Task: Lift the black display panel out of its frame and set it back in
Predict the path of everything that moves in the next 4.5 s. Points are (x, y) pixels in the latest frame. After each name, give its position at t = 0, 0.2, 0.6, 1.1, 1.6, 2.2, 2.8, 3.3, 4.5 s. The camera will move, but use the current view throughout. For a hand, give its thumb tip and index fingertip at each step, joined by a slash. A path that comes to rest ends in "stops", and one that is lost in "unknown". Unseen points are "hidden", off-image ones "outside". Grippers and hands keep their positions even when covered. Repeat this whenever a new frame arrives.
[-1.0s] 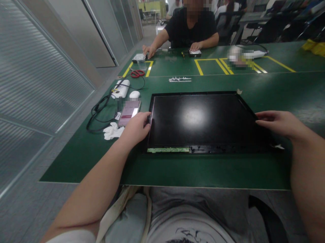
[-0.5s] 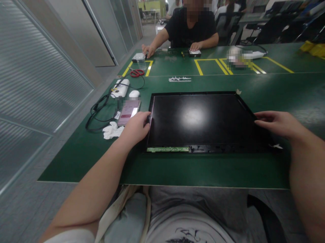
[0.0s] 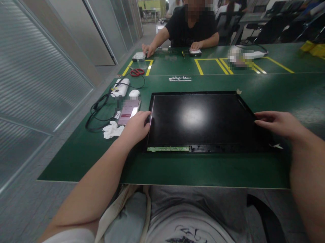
left hand: (148, 124)/(152, 114) (148, 124)/(152, 115) (148, 124)/(152, 115) (157, 128)/(154, 114) (158, 145)/(163, 118) (157, 143)/(164, 125) (159, 142)/(160, 119) (161, 140)/(160, 123) (148, 124)/(153, 114)
right hand: (254, 123)/(252, 118) (255, 123)/(252, 118) (254, 123)/(253, 119) (254, 121)/(252, 117) (248, 120)/(252, 118) (246, 122)/(252, 118) (246, 121)/(252, 118) (245, 121)/(252, 118) (248, 118)/(252, 118)

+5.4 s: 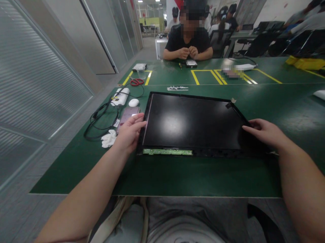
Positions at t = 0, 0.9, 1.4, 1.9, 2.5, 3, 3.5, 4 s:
black display panel: (196, 122) (196, 122) (197, 121) (197, 120) (197, 120) (198, 117) (201, 112) (209, 110)
left hand: (148, 124)/(144, 115) (150, 125)/(144, 115) (153, 123)/(149, 116) (156, 121)/(154, 117) (149, 123)/(161, 117) (157, 131)/(162, 116) (155, 132)/(159, 113) (148, 125)/(155, 108)

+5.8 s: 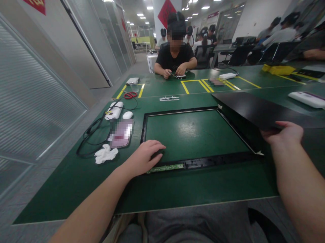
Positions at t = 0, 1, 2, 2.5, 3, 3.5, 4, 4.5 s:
black display panel: (267, 110) (263, 108) (211, 119) (199, 127) (195, 128) (189, 129) (186, 129) (186, 129)
left hand: (161, 154)/(167, 150) (160, 153)/(166, 149) (144, 131)/(146, 124) (146, 136)/(149, 127) (146, 136)/(150, 126) (143, 136)/(146, 125) (138, 133)/(140, 122) (140, 133)/(142, 121)

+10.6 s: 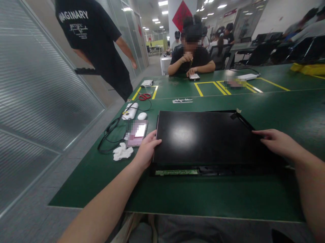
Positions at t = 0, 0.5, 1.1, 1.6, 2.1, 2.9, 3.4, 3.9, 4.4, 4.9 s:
left hand: (164, 142)/(163, 130) (167, 142)/(165, 131) (162, 145)/(162, 135) (162, 146)/(161, 137) (162, 147)/(161, 138) (166, 151)/(169, 138) (169, 166)/(177, 162) (163, 167)/(171, 166) (164, 165)/(171, 167) (166, 158)/(170, 158)

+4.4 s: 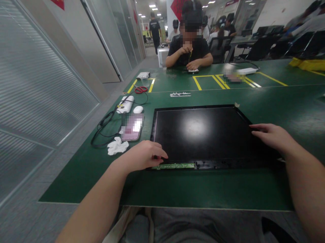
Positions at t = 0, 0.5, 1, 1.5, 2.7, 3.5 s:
left hand: (160, 159)/(168, 161) (163, 152)/(166, 152) (150, 144)/(154, 134) (150, 143)/(154, 134) (152, 143)/(158, 133) (156, 133)/(152, 123)
right hand: (251, 132)/(249, 129) (256, 133)/(249, 128) (256, 133)/(249, 128) (256, 133)/(248, 128) (257, 132)/(250, 125) (259, 130)/(256, 126)

